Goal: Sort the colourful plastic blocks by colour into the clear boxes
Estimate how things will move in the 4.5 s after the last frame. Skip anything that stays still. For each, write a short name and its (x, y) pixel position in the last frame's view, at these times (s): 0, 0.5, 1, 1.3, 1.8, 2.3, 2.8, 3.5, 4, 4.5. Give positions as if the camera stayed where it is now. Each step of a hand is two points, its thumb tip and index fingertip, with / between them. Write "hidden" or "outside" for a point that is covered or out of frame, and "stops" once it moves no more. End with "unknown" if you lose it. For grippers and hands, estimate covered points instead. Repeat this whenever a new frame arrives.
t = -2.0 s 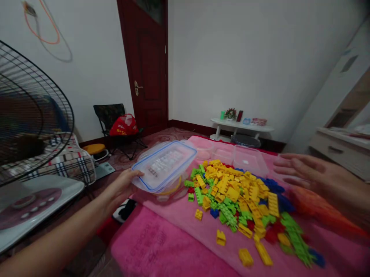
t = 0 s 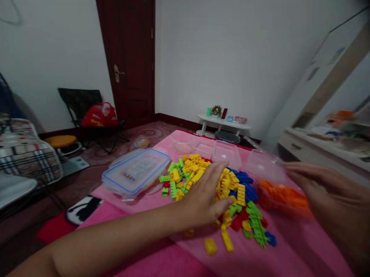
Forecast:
small clear lid: (269, 165) (155, 138) hidden hidden hidden hidden hidden hidden hidden hidden
clear box with two labels: (282, 198) (282, 198) (282, 198) (283, 196) (284, 192) (283, 195) (231, 160) (223, 164) (229, 164) (289, 160)
left hand: (234, 204)/(230, 163) (155, 145)/(157, 141) (162, 169)/(165, 155) (219, 235)/(232, 198) (238, 195)/(235, 174) (237, 173)/(235, 167) (198, 131)/(214, 136) (202, 137)/(212, 145) (209, 142)/(217, 148) (217, 147)/(217, 148)
right hand: (293, 176)/(288, 170) (269, 179)/(260, 174) (282, 214)/(281, 198) (282, 208)/(279, 197) (284, 209)/(282, 205) (299, 212)/(296, 204) (239, 167)/(238, 160) (232, 160)/(229, 161) (239, 158)/(239, 161) (297, 154)/(294, 156)

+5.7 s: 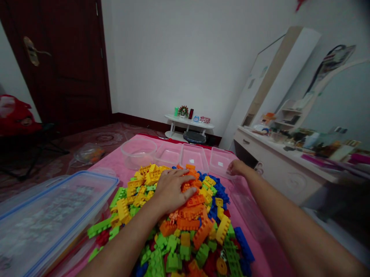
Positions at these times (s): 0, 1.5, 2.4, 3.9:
clear box with two labels: (251, 212) (251, 212) hidden (267, 224)
small clear square box: (169, 156) (169, 156) (168, 155) (169, 166)

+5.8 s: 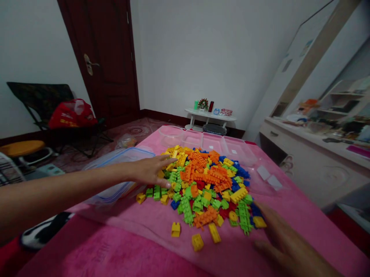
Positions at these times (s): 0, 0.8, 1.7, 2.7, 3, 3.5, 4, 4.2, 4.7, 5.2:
pile of colourful plastic blocks: (199, 185) (200, 181) (198, 177) (197, 182) (194, 184) (200, 183) stops
long orange block: hidden hidden hidden hidden (212, 146) (212, 146) (208, 141) (211, 133) hidden hidden

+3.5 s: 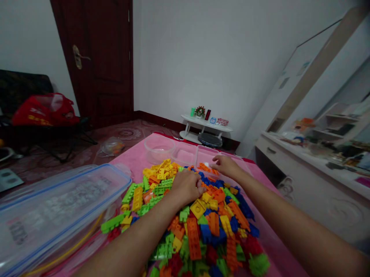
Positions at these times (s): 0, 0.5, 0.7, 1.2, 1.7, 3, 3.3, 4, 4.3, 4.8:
long orange block: (205, 168) (204, 160) (208, 153) hidden hidden hidden hidden hidden hidden hidden
left hand: (205, 189)/(198, 190) (204, 187)/(197, 187) (201, 180)/(196, 185) (199, 173)/(201, 169) (203, 171)/(196, 182) unknown
right hand: (210, 166)/(212, 162) (204, 163)/(204, 161) (208, 159)/(208, 157) (233, 189)/(234, 180) (219, 197)/(218, 190) stops

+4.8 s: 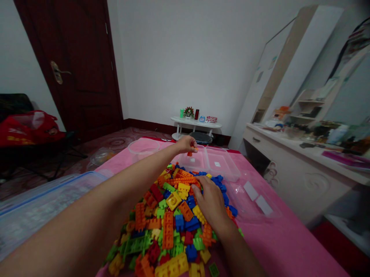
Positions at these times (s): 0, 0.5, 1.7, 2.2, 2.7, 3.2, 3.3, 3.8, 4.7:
pile of colourful plastic blocks: (175, 213) (175, 213) (170, 217) (168, 219) (172, 209) (170, 211) (168, 213) (171, 214) (174, 215)
left hand: (196, 153)/(195, 151) (171, 173)/(175, 167) (166, 178)/(162, 169) (127, 237)/(155, 183) (130, 275)/(144, 201) (157, 223)/(165, 178) (147, 215)/(164, 179) (174, 168)/(176, 163) unknown
right hand: (196, 185)/(194, 180) (194, 182)/(196, 173) (187, 177)/(188, 174) (188, 201)/(191, 172) (200, 251)/(208, 205) (183, 212)/(188, 181) (189, 212)/(184, 180) (177, 175)/(182, 162) (201, 176)/(211, 182)

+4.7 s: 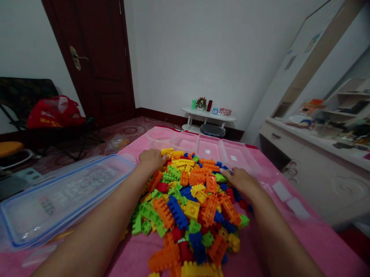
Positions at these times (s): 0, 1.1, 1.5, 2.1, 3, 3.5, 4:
pile of colourful plastic blocks: (190, 202) (189, 202) (191, 204) (189, 211) (189, 202) (183, 205) (187, 204)
right hand: (220, 169)/(228, 175) (209, 167)/(204, 164) (205, 165)/(203, 155) (208, 174)/(205, 150) (210, 223)/(219, 185) (211, 192)/(209, 172) unknown

